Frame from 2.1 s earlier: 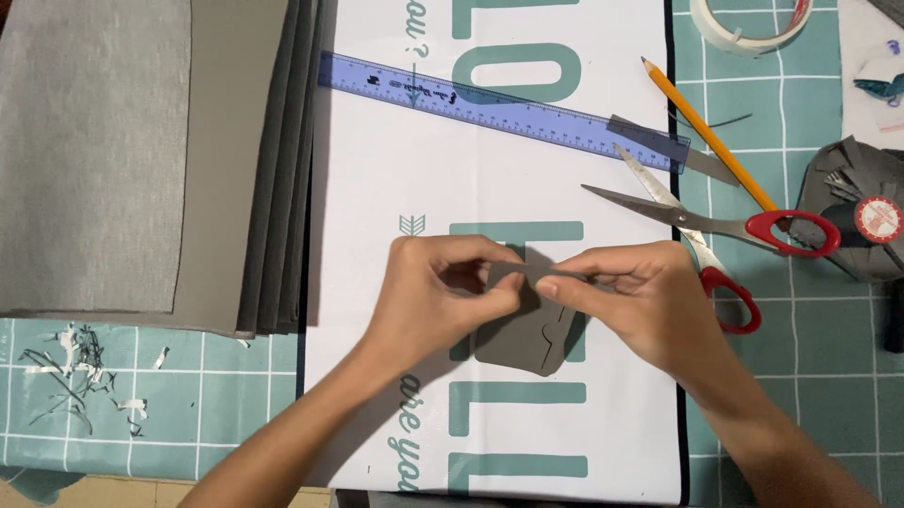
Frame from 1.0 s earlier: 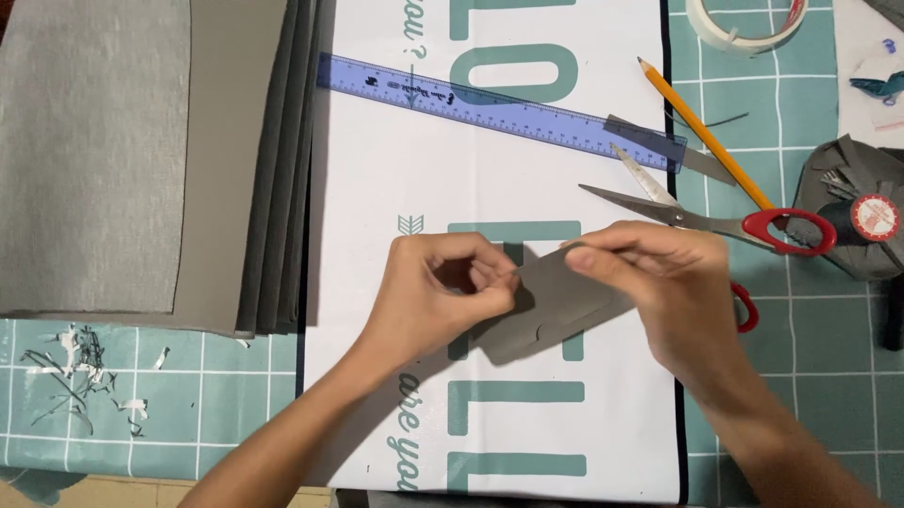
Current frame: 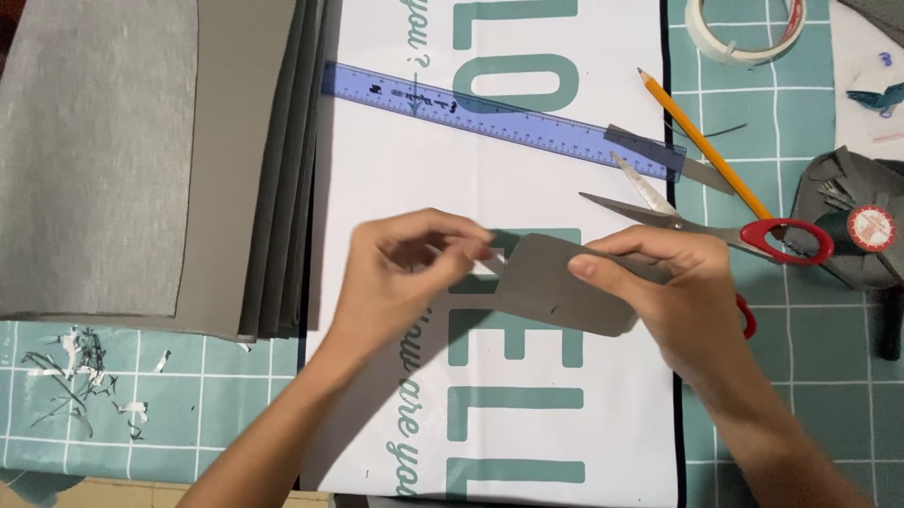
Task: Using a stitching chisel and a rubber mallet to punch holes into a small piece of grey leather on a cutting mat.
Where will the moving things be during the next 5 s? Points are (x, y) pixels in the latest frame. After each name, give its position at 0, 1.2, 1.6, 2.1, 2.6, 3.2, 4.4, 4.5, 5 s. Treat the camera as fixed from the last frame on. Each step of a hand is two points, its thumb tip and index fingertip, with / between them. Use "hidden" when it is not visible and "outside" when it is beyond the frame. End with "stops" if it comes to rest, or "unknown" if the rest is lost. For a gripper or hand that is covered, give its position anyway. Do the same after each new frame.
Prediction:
small grey leather piece: (562, 285) (539, 326) (549, 326) (531, 322) (529, 240) (515, 269) stops
left hand: (478, 247)/(492, 240) (520, 284)/(519, 282) (491, 277)/(513, 261) (522, 299)/(515, 306) (471, 252)/(446, 276) (454, 290)/(516, 225) (469, 279)/(488, 276) (468, 275)/(490, 269) (494, 305)/(475, 247)
right hand: (576, 268)/(580, 253) (551, 294)/(564, 311) (565, 281)/(573, 299) (546, 297)/(549, 296) (604, 271)/(587, 307) (583, 266)/(571, 259) (538, 286)/(524, 266) (536, 291)/(526, 259) (530, 305)/(562, 257)

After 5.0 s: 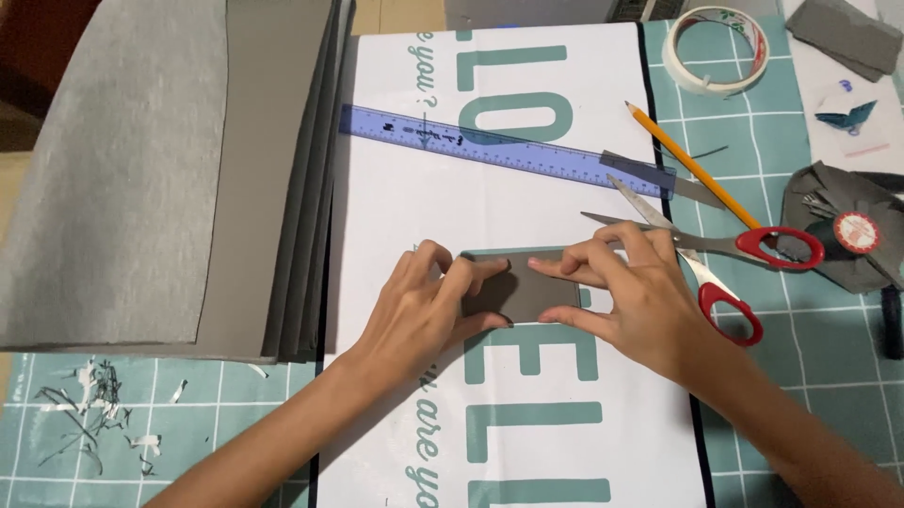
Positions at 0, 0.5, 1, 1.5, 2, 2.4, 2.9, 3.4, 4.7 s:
small grey leather piece: (523, 288) (522, 286) (520, 287) (522, 289) (529, 282) (525, 281) (526, 285) (525, 292) (538, 305)
metal stitching chisel: (826, 209) (826, 209) (826, 209) (826, 209) (826, 209) (826, 209) (865, 253) outside (610, 260)
left hand: (509, 321)/(488, 265) (485, 323)/(435, 284) (478, 344)/(465, 312) (473, 335)/(473, 309) (482, 309)/(490, 279) (566, 405)/(575, 289) (566, 407)/(591, 307) (562, 399)/(575, 302) (569, 383)/(557, 317)
right hand: (543, 321)/(570, 272) (577, 322)/(604, 270) (578, 326)/(576, 302) (566, 342)/(570, 265) (628, 271)/(632, 227) outside (880, 267)/(896, 269) outside (625, 236)/(619, 234)

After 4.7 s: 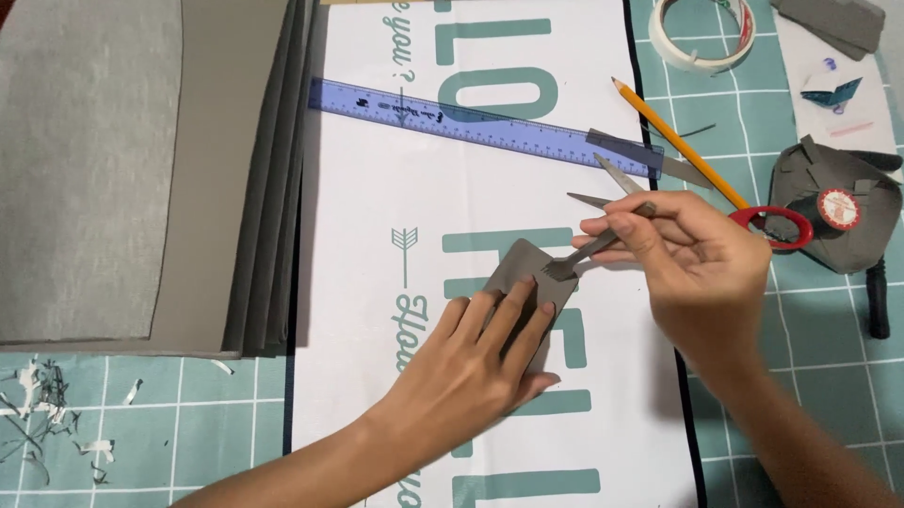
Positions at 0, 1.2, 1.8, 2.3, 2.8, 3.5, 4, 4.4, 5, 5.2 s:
small grey leather piece: (524, 292) (528, 309) (527, 306) (496, 290) (477, 268) (496, 240) (504, 237) stops
metal stitching chisel: (599, 243) (592, 235) (587, 240) (569, 279) (571, 261) (543, 271) (546, 238) stops
left hand: (557, 373)/(544, 304) (563, 429)/(545, 322) (558, 404)/(545, 321) (502, 331)/(512, 320) (492, 304)/(513, 287) (486, 305)/(508, 277) (477, 291)/(501, 277) (481, 299)/(502, 277) (488, 319)/(506, 288) (485, 321)/(505, 288)
right hand: (615, 215)/(609, 214) (565, 252)/(581, 255) (561, 258)/(571, 250) (540, 289)/(553, 273) (532, 296)/(541, 271) (534, 295)/(536, 280) (532, 281)/(541, 273) stops

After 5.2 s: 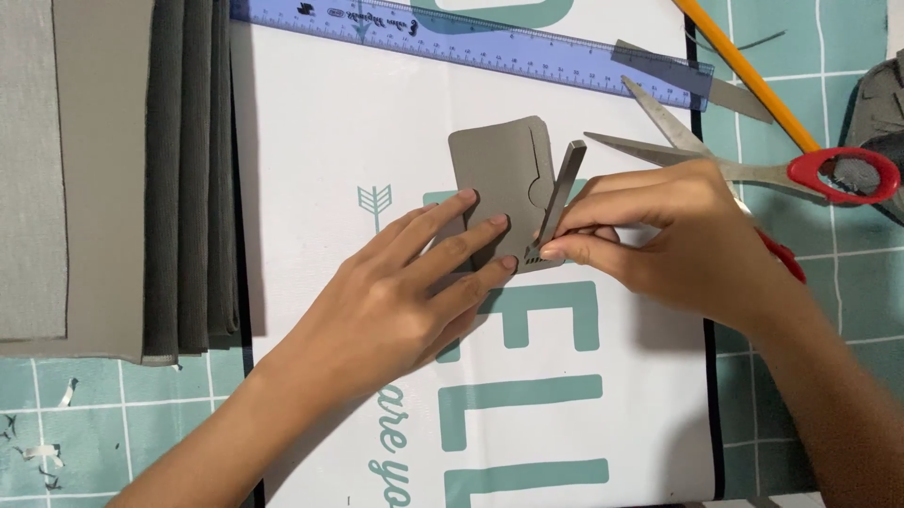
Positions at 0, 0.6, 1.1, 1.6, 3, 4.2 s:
metal stitching chisel: (557, 202) (556, 201) (558, 210) (560, 204) (540, 191) (562, 229)
left hand: (479, 300)/(504, 264) (481, 298)/(505, 265) (479, 296)/(504, 264) (478, 297)/(505, 264) (465, 296)/(476, 278) (496, 315)/(512, 269)

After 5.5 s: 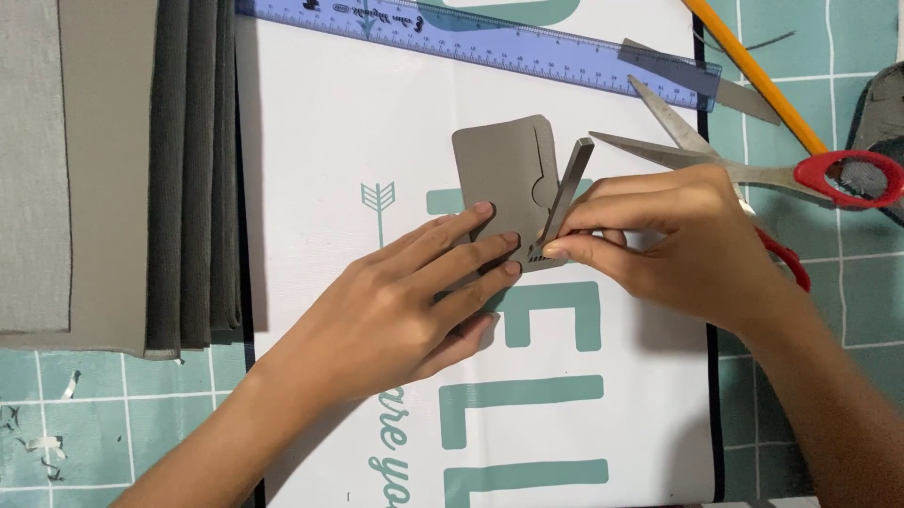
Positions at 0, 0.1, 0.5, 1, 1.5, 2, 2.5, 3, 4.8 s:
metal stitching chisel: (562, 200) (562, 201) (557, 207) (562, 234) (586, 247) (578, 239) (569, 226) (565, 234) (578, 255)
left hand: (498, 314)/(512, 269) (498, 314)/(512, 270) (498, 311)/(512, 267) (501, 317)/(511, 269) (590, 265)/(594, 246) (585, 289)/(584, 225) (516, 325)/(514, 274) (504, 313)/(514, 270) (574, 278)/(567, 259)
right hand: (544, 256)/(565, 244) (544, 255)/(566, 244) (546, 257)/(558, 242) (548, 261)/(554, 256) (563, 265)/(586, 267) (556, 274)/(561, 256) (543, 269)/(555, 256) (548, 267)/(550, 252) unknown

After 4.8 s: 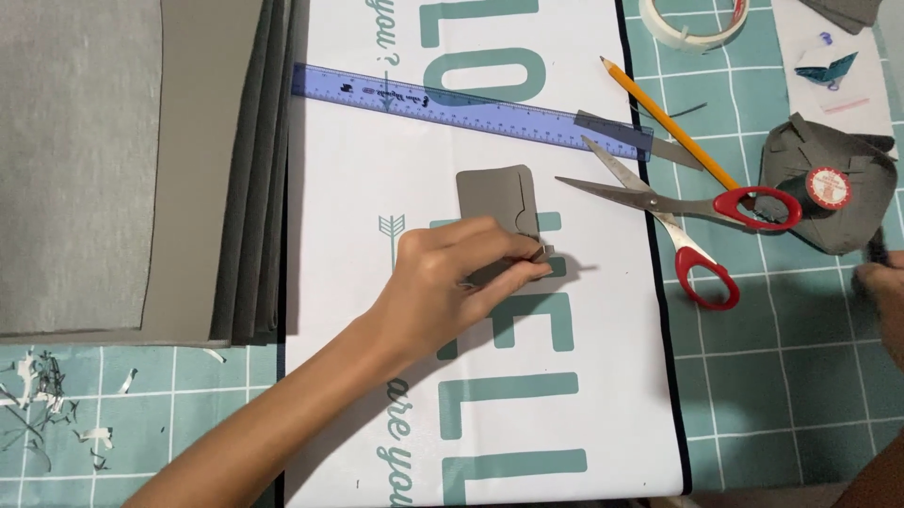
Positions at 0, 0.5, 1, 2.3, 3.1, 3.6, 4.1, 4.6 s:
metal stitching chisel: (544, 254) (536, 262) (543, 267) (537, 268) (534, 266) (529, 268) (537, 269) (536, 262)
black rubber mallet: hidden hidden (837, 277) (671, 267) (647, 280) (690, 284) (748, 264) (748, 254)

